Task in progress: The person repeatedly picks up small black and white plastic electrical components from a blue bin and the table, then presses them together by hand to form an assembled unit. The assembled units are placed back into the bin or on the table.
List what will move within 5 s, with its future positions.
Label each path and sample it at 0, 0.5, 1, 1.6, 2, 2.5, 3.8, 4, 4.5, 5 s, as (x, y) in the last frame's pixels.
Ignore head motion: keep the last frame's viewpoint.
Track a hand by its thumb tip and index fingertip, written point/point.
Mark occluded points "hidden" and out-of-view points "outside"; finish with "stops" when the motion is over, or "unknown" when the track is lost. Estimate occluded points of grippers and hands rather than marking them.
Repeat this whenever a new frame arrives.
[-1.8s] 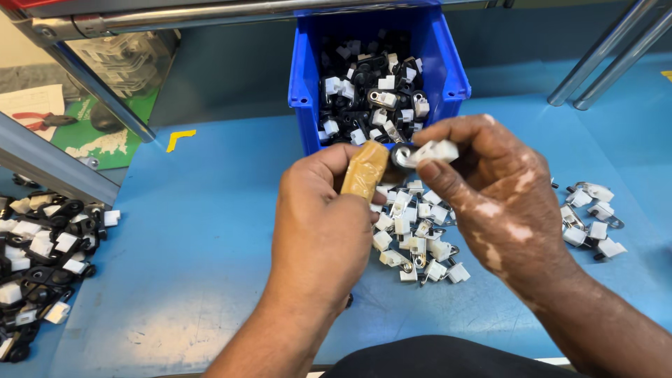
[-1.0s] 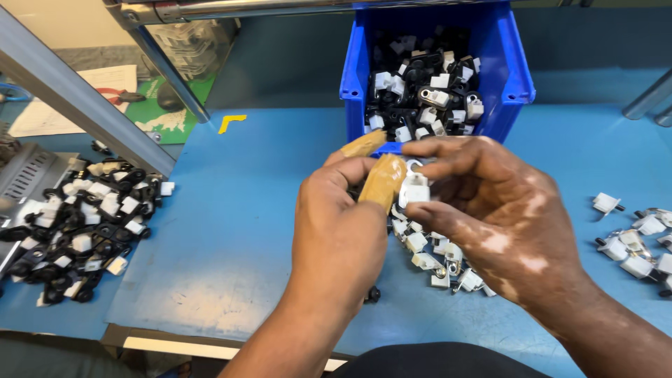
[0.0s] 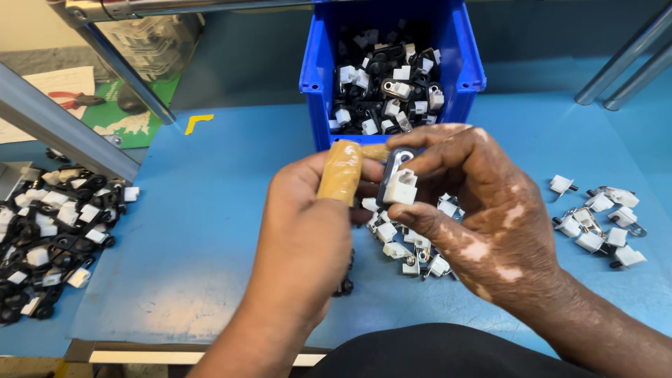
white switch with black rubber cover: (399, 181) (403, 228) hidden hidden hidden hidden hidden hidden hidden hidden
white plastic switch with metal tab: hidden hidden hidden (375, 202) (372, 200) (370, 200) (396, 181) (411, 175) (455, 148) (441, 156)
black oval rubber cover: hidden hidden hidden hidden (362, 223) (358, 214) (376, 199) (391, 180) (404, 154) (402, 152)
left hand: (360, 170)/(380, 181) (329, 222)/(350, 211) (347, 228)/(332, 207) (354, 232)/(360, 198) (336, 222)/(351, 204) (337, 215)/(352, 206) (362, 197)/(364, 179) (376, 192)/(368, 171) (385, 147)/(379, 115) (386, 160)/(372, 137)
right hand: (400, 216)/(417, 174) (400, 237)/(401, 208) (382, 240)/(386, 214) (383, 203)/(372, 197) (381, 214)/(372, 194) (380, 210)/(366, 191) (393, 201)/(419, 168) (396, 195)/(431, 151) (439, 171)/(447, 137) (403, 172)/(413, 156)

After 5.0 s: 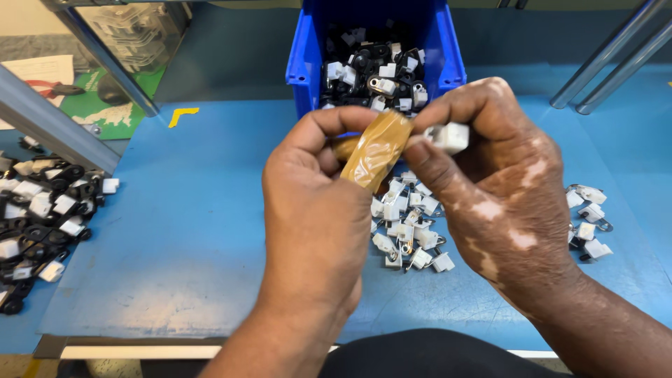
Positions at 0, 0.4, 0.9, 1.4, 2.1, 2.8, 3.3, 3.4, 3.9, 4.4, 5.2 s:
white plastic switch with metal tab: (446, 138) (415, 125) (421, 156) (430, 163) (412, 177) (403, 185) (396, 189) (396, 189) (395, 161) (410, 149) (434, 135)
black oval rubber cover: (410, 129) (409, 127) (407, 124) (418, 146) hidden hidden hidden hidden hidden hidden hidden
black oval rubber cover: hidden hidden hidden hidden hidden (356, 224) (373, 183) (376, 197) (381, 173) (394, 153) (384, 131)
left hand: (392, 141)/(378, 120) (372, 136)/(368, 102) (387, 143)/(395, 98) (390, 152)/(394, 113) (343, 251)/(340, 226) (348, 219)/(359, 192) (349, 196)/(374, 196) (357, 189)/(375, 188) (359, 193)/(362, 149) (373, 187)/(368, 154) (368, 140)/(362, 91)
right hand: (408, 152)/(418, 138) (399, 154)/(402, 124) (385, 191)/(436, 122) (406, 220)/(458, 142) (443, 186)/(443, 166) (402, 201)/(405, 183) (413, 205)/(401, 175) (408, 204)/(396, 179) (393, 185)/(405, 138) (406, 180)/(433, 142) (391, 136)/(401, 116)

